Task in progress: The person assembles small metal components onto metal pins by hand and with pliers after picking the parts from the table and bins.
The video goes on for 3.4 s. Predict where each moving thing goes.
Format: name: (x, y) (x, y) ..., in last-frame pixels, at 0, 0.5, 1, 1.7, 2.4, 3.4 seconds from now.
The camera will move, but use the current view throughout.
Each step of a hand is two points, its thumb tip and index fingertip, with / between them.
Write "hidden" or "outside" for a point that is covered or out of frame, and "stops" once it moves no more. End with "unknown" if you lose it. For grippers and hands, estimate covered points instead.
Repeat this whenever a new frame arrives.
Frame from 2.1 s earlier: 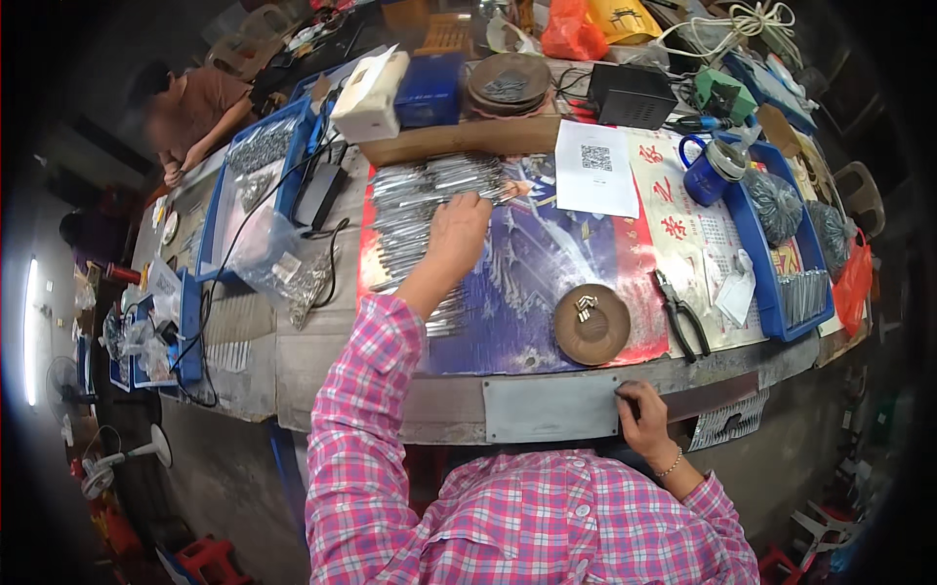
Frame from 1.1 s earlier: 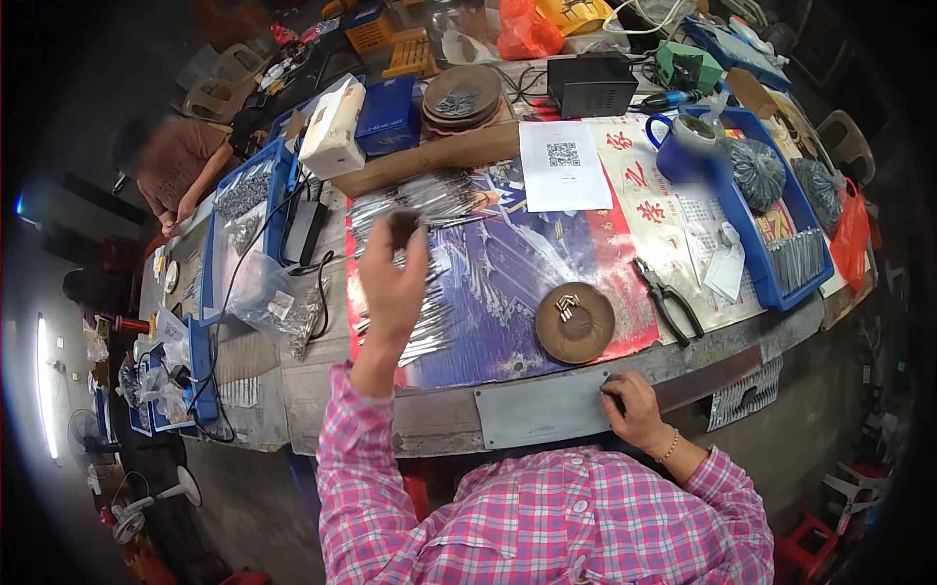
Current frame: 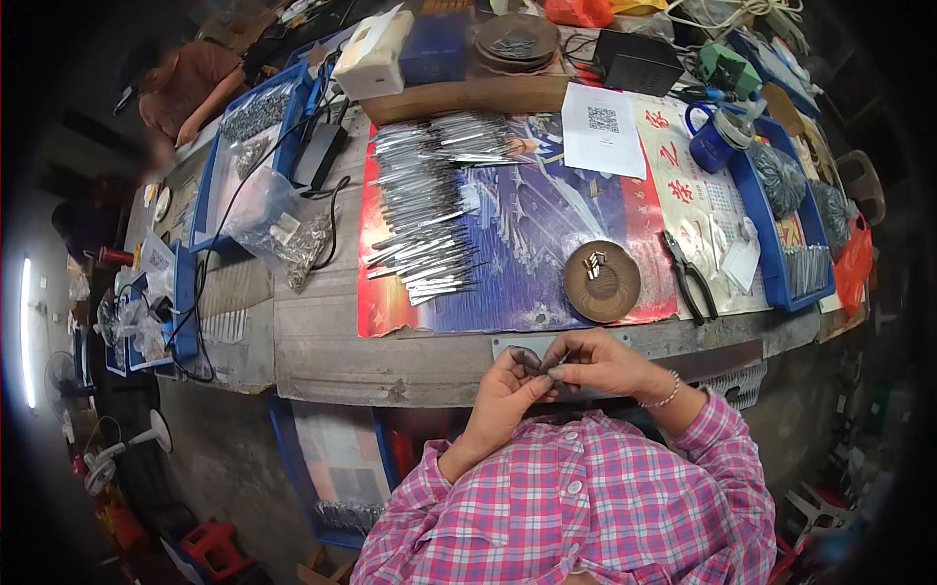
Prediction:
thin metal pin: (545, 373) (561, 370) (552, 377) (536, 388) (531, 352) (581, 357)
left hand: (542, 377)/(541, 360) (436, 473)/(433, 472) (439, 468)/(437, 468) (501, 406)/(504, 387) (527, 363)/(546, 360) (569, 364)/(589, 382)
right hand: (558, 371)/(551, 363) (575, 335)/(568, 347) (564, 344)/(557, 354) (543, 375)/(538, 377) (603, 273)/(611, 265) (610, 335)/(604, 327)

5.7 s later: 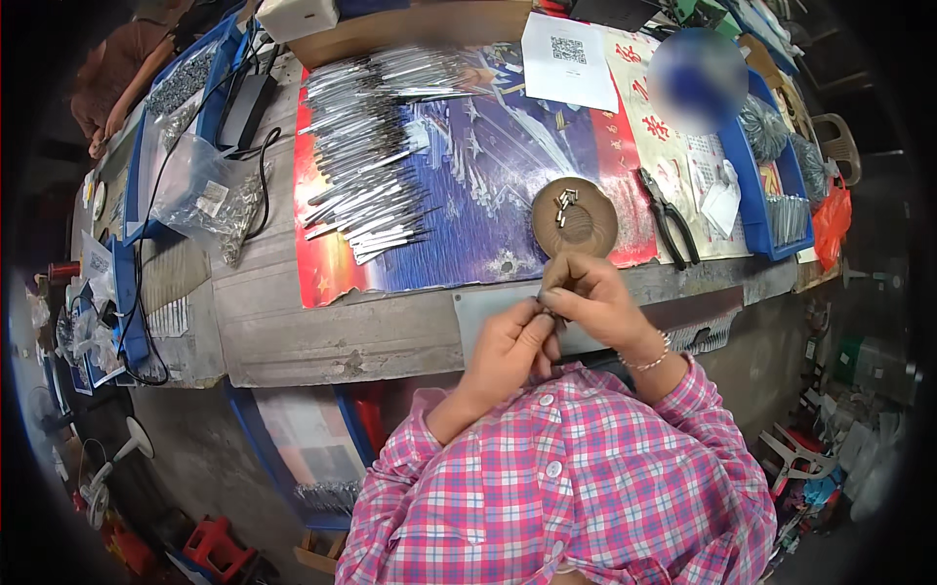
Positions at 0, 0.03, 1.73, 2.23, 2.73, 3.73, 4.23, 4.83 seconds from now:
thin metal pin: (545, 309) (551, 313) (531, 345) (523, 350) (526, 352) (537, 328) (547, 314) (544, 321)
right hand: (544, 294)/(556, 298) (552, 300)/(562, 303) (545, 320)/(544, 317) (535, 329)/(533, 323) (533, 329)/(532, 323) (547, 309)/(545, 304) (561, 305)/(553, 301) (545, 312)/(552, 311)

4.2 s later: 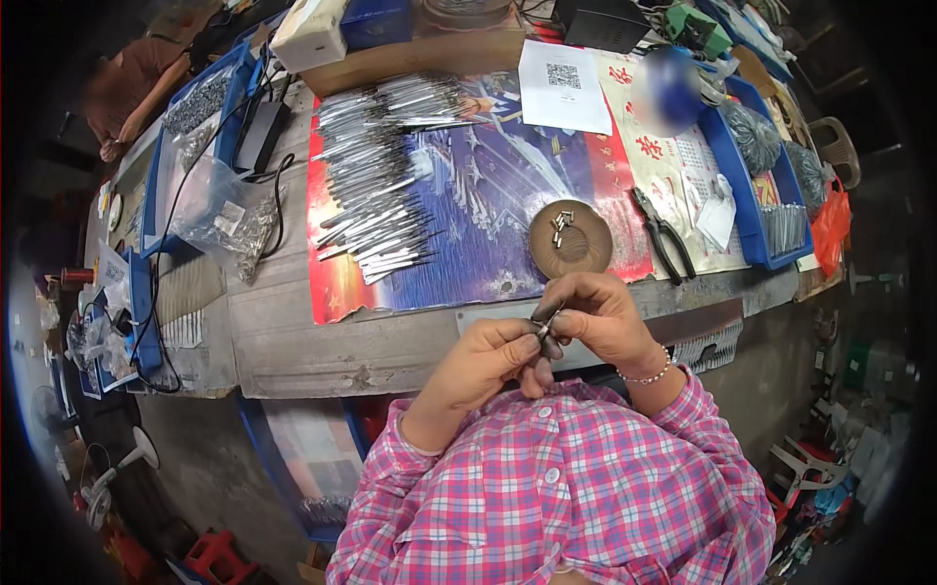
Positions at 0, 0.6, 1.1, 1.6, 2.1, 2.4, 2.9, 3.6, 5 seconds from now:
black-handled pliers: (659, 230) (659, 230) (659, 230) (659, 230) (659, 230) (659, 230) (659, 230) (659, 230) (578, 326)
thin metal pin: (543, 329) (540, 336) (528, 319) (514, 295) (512, 360) (523, 352) (541, 339) (544, 342) (540, 316)
left hand: (535, 337)/(553, 352) (540, 348)/(553, 363) (537, 331)/(542, 337) (512, 311)/(510, 289) (493, 327)/(513, 344) (521, 325)/(537, 326) (534, 352)/(550, 375) (541, 356)/(551, 380) (534, 326)/(558, 329)
right hand: (555, 320)/(548, 316) (541, 327)/(548, 326) (536, 311)/(532, 306) (521, 338)/(508, 338) (520, 380)/(509, 392) (528, 351)/(532, 359) (557, 302)/(548, 304) (559, 309)/(560, 311) (593, 378)/(569, 350)

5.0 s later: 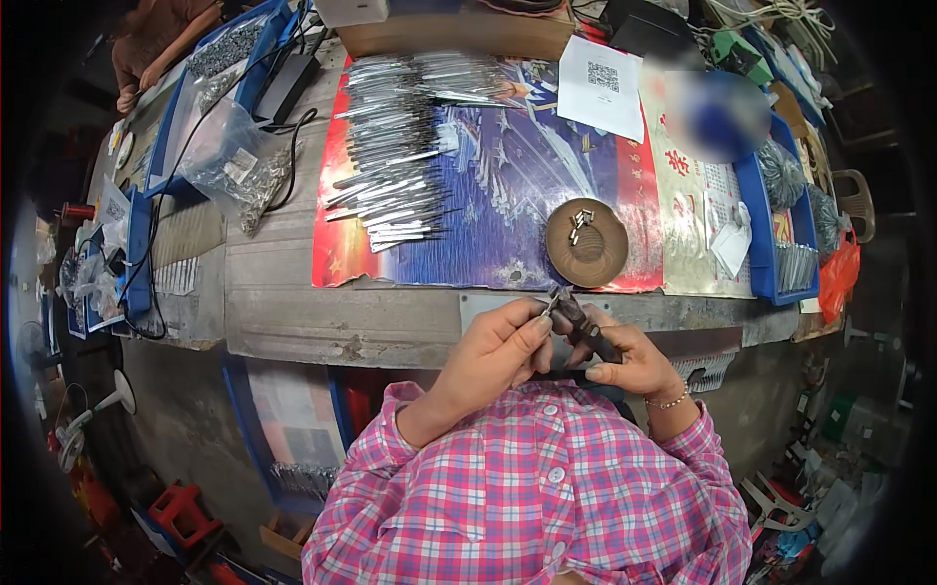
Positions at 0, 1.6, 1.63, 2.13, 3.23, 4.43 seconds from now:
black-handled pliers: (583, 326) (579, 327) (581, 330) (580, 324) (665, 247) (669, 242)
thin metal pin: (548, 309) (539, 308) (537, 321) (540, 293) (533, 295) (573, 337)
left hand: (541, 318)/(564, 326) (530, 310)/(533, 334) (530, 311)/(533, 337) (532, 307)/(524, 309) (536, 300)/(551, 311) (565, 345)/(572, 372)
right hand: (590, 381)/(569, 349) (575, 367)/(580, 350) (578, 372)/(582, 353) (572, 359)/(579, 347) (649, 276)/(668, 270) (591, 321)/(586, 321)

